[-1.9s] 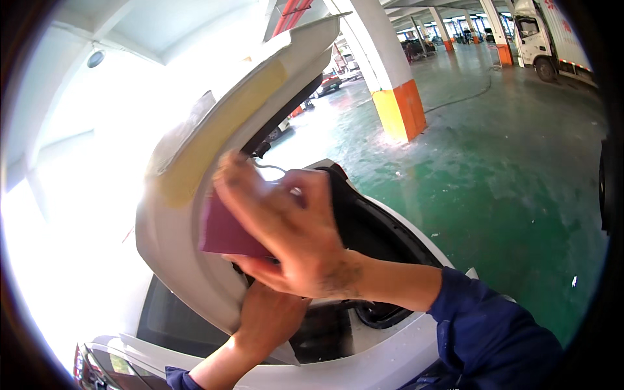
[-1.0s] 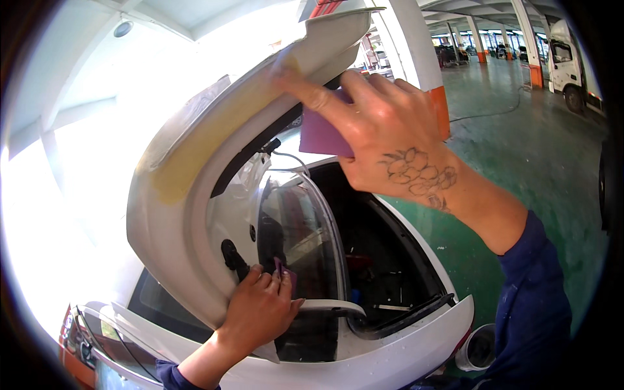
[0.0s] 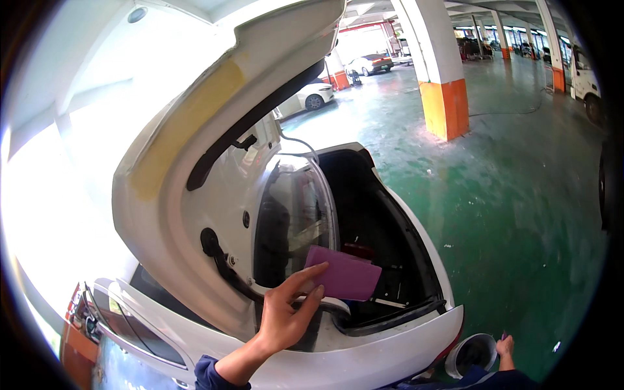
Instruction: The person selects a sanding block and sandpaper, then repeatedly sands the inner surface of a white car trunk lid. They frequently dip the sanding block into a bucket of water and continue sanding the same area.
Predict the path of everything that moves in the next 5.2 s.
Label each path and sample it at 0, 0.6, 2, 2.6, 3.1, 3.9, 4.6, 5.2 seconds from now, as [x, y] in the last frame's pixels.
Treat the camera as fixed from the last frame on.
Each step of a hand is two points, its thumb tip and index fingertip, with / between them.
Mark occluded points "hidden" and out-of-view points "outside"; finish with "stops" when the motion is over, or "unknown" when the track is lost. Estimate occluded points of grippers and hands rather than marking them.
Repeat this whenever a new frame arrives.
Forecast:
folded purple sandpaper: [343, 274] [370, 279] [186, 190] [253, 133] [220, 168] [273, 262] [264, 242] [194, 140]
left hand: [320, 291]/[323, 266] [344, 297]/[347, 261] [258, 283]/[259, 268] [260, 284]/[258, 268] [262, 283]/[258, 269] [278, 304]/[261, 247] [210, 258]/[208, 218] [134, 190]/[136, 105]
right hand: [500, 341]/[506, 338] [427, 299]/[435, 254] [195, 212]/[167, 179] [243, 148]/[218, 111] [222, 177]/[192, 142] [272, 255]/[236, 200] [284, 246]/[258, 201] [222, 165]/[201, 106]

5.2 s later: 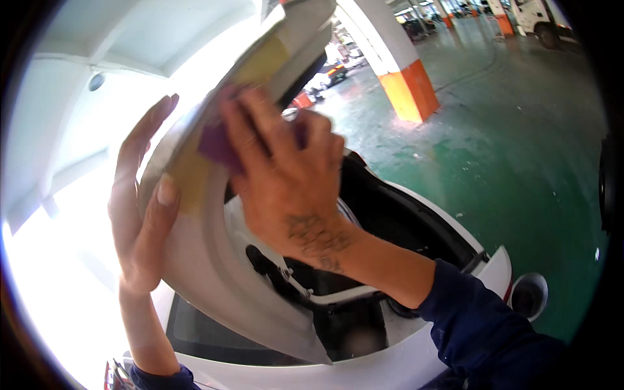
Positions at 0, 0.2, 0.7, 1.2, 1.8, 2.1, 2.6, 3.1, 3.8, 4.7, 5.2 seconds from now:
folded purple sandpaper: [226, 136] [285, 74] [234, 127] [282, 71] [285, 71] [276, 78] [287, 72] [302, 52] [304, 53] [287, 77] [349, 41]
left hand: [175, 185]/[157, 108] [175, 159]/[166, 93] [158, 140]/[163, 89] [161, 146]/[159, 95] [162, 151]/[153, 99] [161, 153]/[151, 101] [164, 152]/[152, 101] [165, 153]/[154, 101] [163, 153]/[155, 106] [160, 151]/[146, 102] [163, 152]/[148, 102]
right hand: [256, 162]/[235, 94] [276, 110]/[272, 53] [254, 145]/[241, 92] [284, 103]/[276, 53] [292, 102]/[280, 52] [289, 105]/[276, 55] [294, 105]/[278, 59] [310, 80]/[300, 41] [314, 85]/[298, 40] [311, 90]/[291, 52] [351, 69]/[344, 20]

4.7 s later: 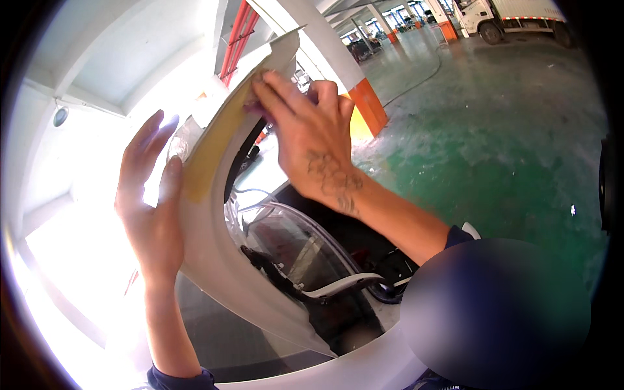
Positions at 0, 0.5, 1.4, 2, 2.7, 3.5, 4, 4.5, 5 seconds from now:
folded purple sandpaper: [265, 100] [310, 71] [220, 189] [230, 163] [220, 197] [243, 146] [212, 223] [225, 172] [204, 205]
left hand: [172, 157]/[159, 116] [175, 158]/[160, 117] [156, 156]/[157, 117] [160, 150]/[156, 118] [165, 158]/[164, 131] [166, 159]/[157, 124] [164, 158]/[157, 122] [160, 157]/[165, 132] [159, 157]/[154, 123]
right hand: [284, 110]/[268, 81] [312, 92]/[306, 55] [245, 195]/[208, 170] [238, 194]/[214, 160] [234, 207]/[211, 169] [243, 191]/[222, 151] [226, 233]/[196, 205] [234, 201]/[208, 168] [226, 207]/[210, 183]

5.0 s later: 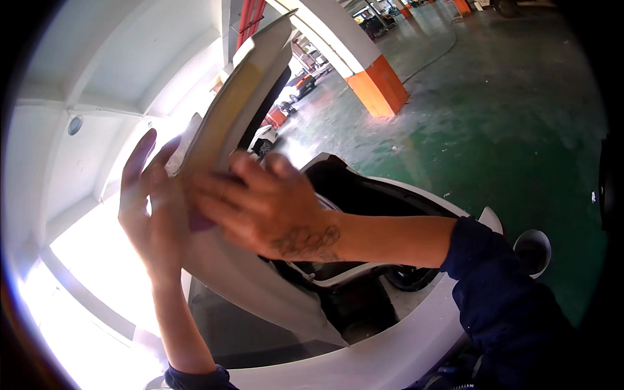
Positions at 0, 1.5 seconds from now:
folded purple sandpaper: [207, 207] [234, 157]
left hand: [157, 168]/[151, 135] [155, 174]/[160, 152]
right hand: [229, 206]/[210, 185] [258, 153]/[237, 119]

